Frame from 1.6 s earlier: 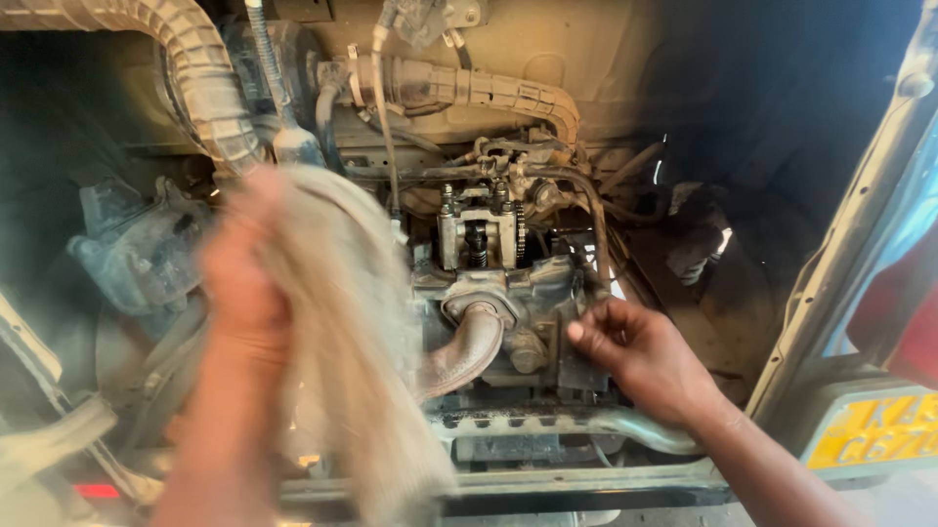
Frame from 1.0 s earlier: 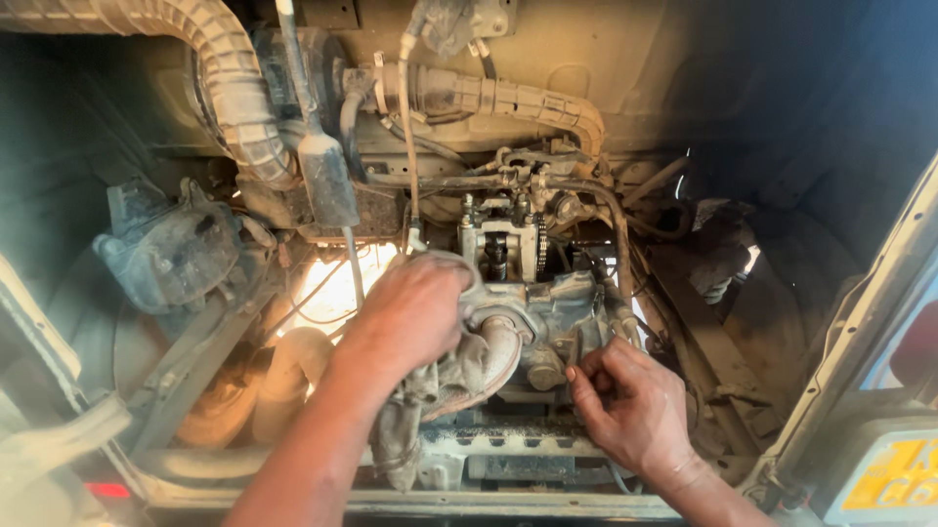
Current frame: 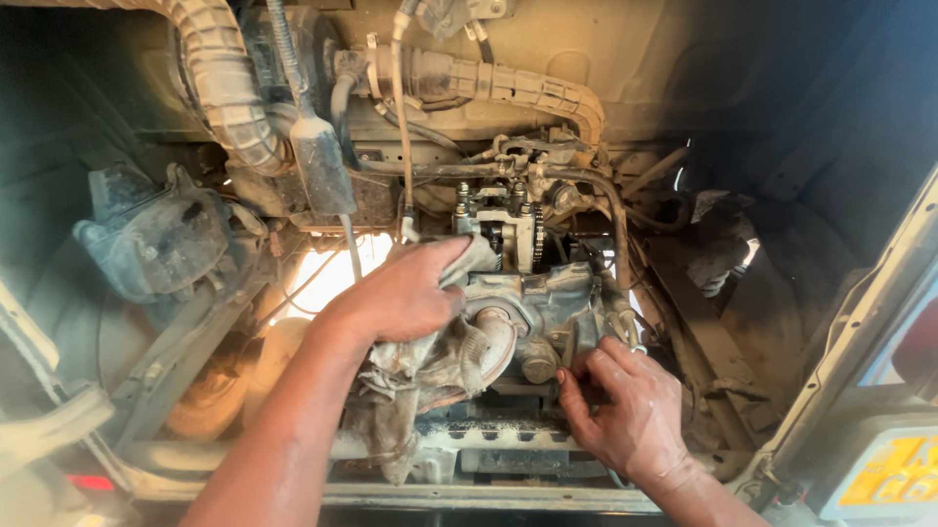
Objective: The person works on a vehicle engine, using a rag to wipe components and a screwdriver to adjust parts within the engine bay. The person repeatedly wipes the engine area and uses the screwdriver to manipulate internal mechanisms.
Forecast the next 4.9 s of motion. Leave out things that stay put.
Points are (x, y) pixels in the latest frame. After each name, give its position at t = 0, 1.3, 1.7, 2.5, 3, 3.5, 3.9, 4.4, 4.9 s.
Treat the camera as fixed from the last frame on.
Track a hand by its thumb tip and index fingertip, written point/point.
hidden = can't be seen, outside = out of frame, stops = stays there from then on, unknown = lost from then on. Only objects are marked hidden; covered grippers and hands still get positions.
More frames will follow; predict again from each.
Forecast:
dirty beige rag: (413, 363) (436, 365) (428, 369) (417, 382) (426, 396) (553, 366) (680, 270) (650, 312) (628, 293)
left hand: (466, 301)/(474, 243) (413, 309)/(427, 287) (423, 307)/(436, 286) (452, 296)/(448, 262) (442, 324)/(461, 313) (514, 270)/(521, 261) (412, 200)/(410, 194) (440, 257)/(434, 250) (437, 262)/(431, 257)
right hand: (562, 374)/(583, 378) (562, 368)/(583, 376) (563, 366)/(583, 377) (572, 389)/(593, 393) (572, 388)/(593, 393) (598, 295)/(574, 305) (749, 183)/(736, 173) (588, 239)/(600, 264) (569, 242)/(569, 246)

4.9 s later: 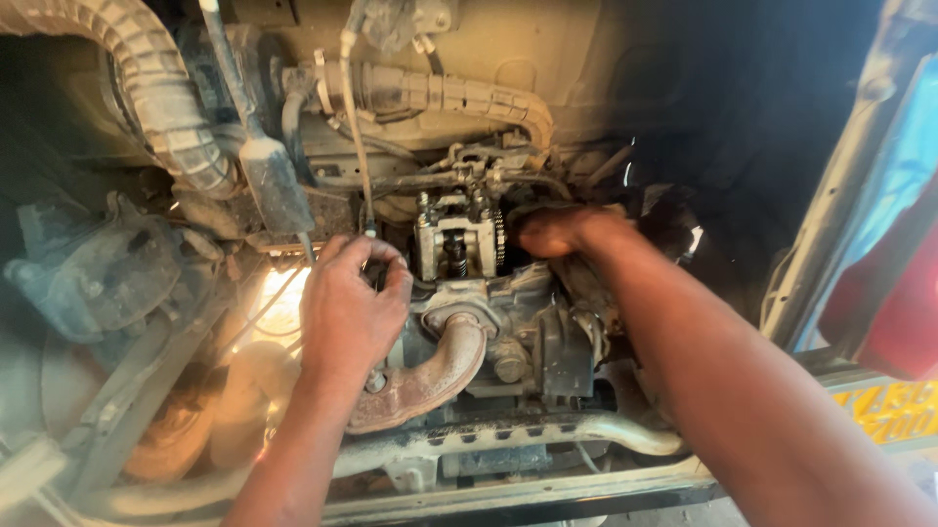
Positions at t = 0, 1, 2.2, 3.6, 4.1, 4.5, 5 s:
dirty beige rag: (586, 285) (611, 233) (524, 251) (547, 234) (523, 244) (630, 273) (391, 369)
left hand: (397, 269)/(391, 264) (395, 270)/(387, 263) (397, 274)/(387, 263) (397, 278)/(389, 268) (394, 275)/(384, 264) (409, 271)/(404, 263) (263, 224)/(288, 211)
right hand: (527, 241)/(528, 244) (515, 241)/(519, 234) (519, 217)/(511, 229) (476, 268)/(482, 269) (496, 274)/(510, 298) (710, 143)/(666, 163) (519, 226)/(532, 235)

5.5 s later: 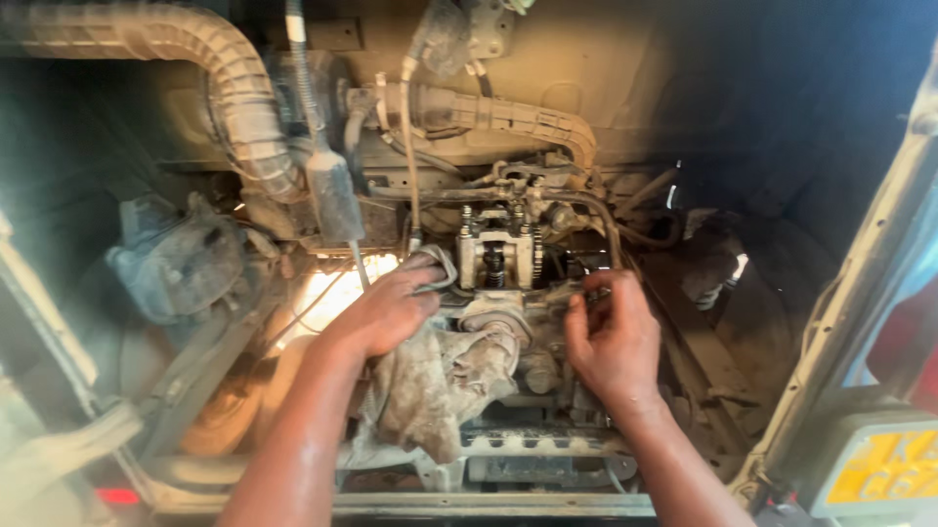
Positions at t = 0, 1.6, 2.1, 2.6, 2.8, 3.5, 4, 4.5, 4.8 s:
dirty beige rag: (425, 373) (436, 360) (426, 360) (447, 360) (453, 353) (448, 365) (431, 296) (746, 353) (554, 379)
left hand: (430, 290)/(441, 261) (445, 307)/(441, 281) (442, 302)/(436, 279) (461, 289)/(453, 255) (459, 285)/(446, 261) (438, 278)/(436, 272) (422, 249)/(434, 232) (397, 259)/(406, 253) (420, 299)/(422, 288)

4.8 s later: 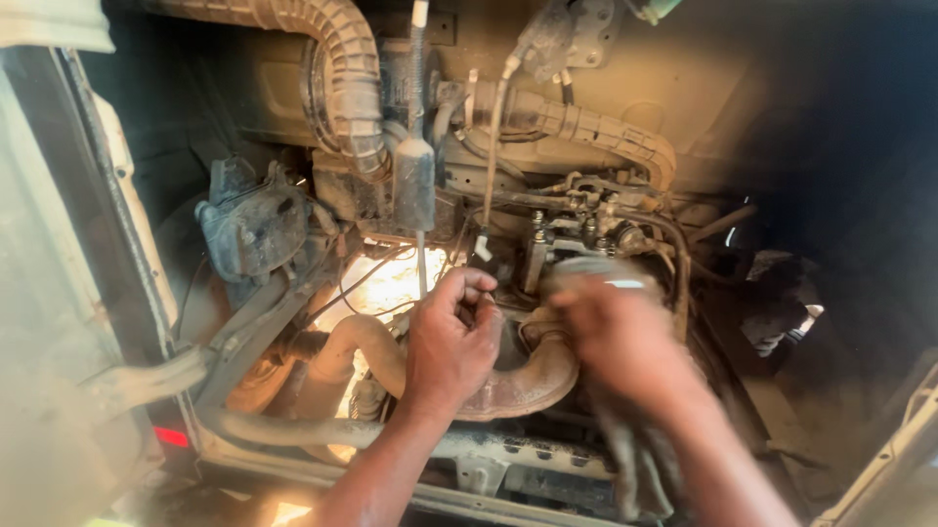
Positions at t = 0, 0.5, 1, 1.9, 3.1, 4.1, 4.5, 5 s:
dirty beige rag: (623, 410) (594, 422) (585, 427) (772, 341) (685, 347) (682, 336) (687, 342) (670, 272)
left hand: (492, 302)/(496, 291) (488, 301)/(490, 291) (486, 300)/(489, 295) (485, 310)/(489, 302) (497, 321)/(502, 313) (494, 321)/(502, 315) (498, 319)/(503, 311) (492, 312)/(497, 307)
right hand: (581, 301)/(566, 284) (519, 304)/(528, 302) (506, 293)/(521, 300) (825, 242)/(839, 237) (633, 285)/(636, 286) (620, 275)/(627, 276) (684, 231)/(645, 240) (642, 286)/(616, 264)

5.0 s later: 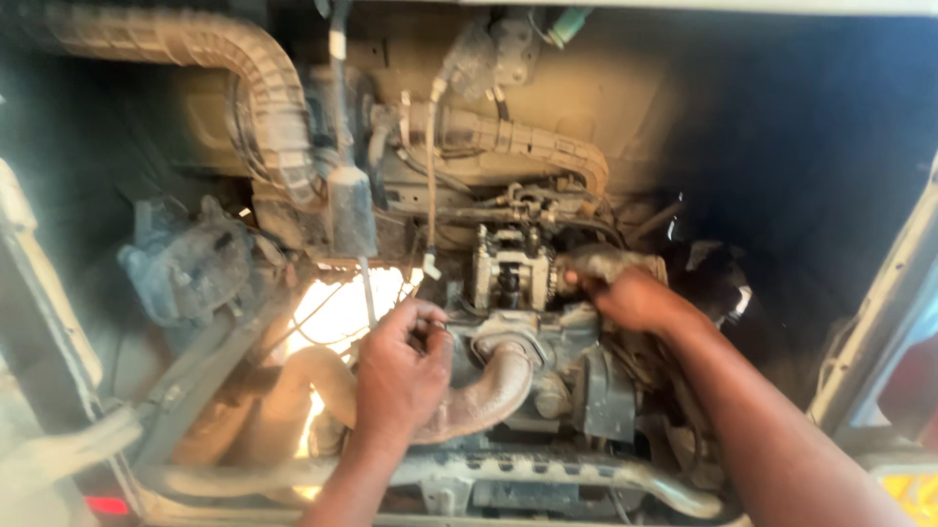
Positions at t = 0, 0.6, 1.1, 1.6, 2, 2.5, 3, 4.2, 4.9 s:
dirty beige rag: (608, 271) (627, 287) (608, 321) (574, 334) (561, 331) (538, 324) (553, 343) (670, 290) (451, 314)
left hand: (439, 328)/(444, 322) (439, 335)/(445, 325) (442, 335)/(449, 327) (439, 336)/(443, 330) (442, 334)/(446, 327) (442, 334)/(444, 327) (447, 329)/(449, 324) (497, 329)/(474, 277) (505, 253)/(488, 222)
right hand: (585, 286)/(559, 268) (656, 229)/(642, 225) (524, 289)/(530, 252) (542, 263)/(530, 241) (515, 258)/(523, 249) (516, 254)/(522, 249) (485, 258)/(504, 248) (774, 139)/(724, 123) (574, 269)/(571, 260)

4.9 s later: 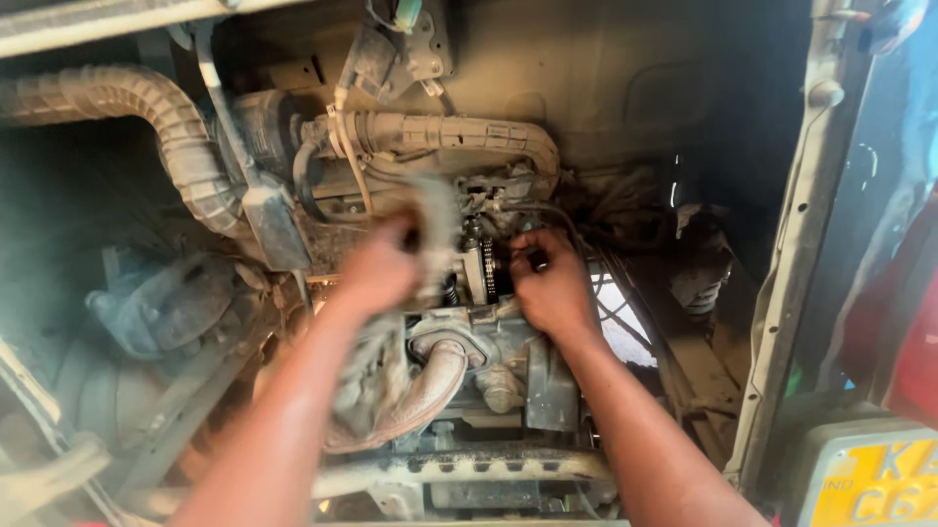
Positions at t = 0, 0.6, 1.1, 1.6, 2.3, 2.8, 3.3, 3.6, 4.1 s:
dirty beige rag: (393, 315) (412, 318) hidden hidden (296, 269) (407, 347) stops
green-handled screwdriver: hidden hidden outside outside (906, 240) (579, 209) (557, 207) (557, 193) (571, 197)
left hand: (440, 248)/(428, 219) (453, 245)/(454, 235) unknown
right hand: (521, 257)/(521, 249) (500, 329)/(492, 281) outside outside (827, 294)/(831, 185) (630, 163)/(587, 163) (590, 154)/(549, 172) (564, 145)/(525, 172) (589, 151)/(546, 176)

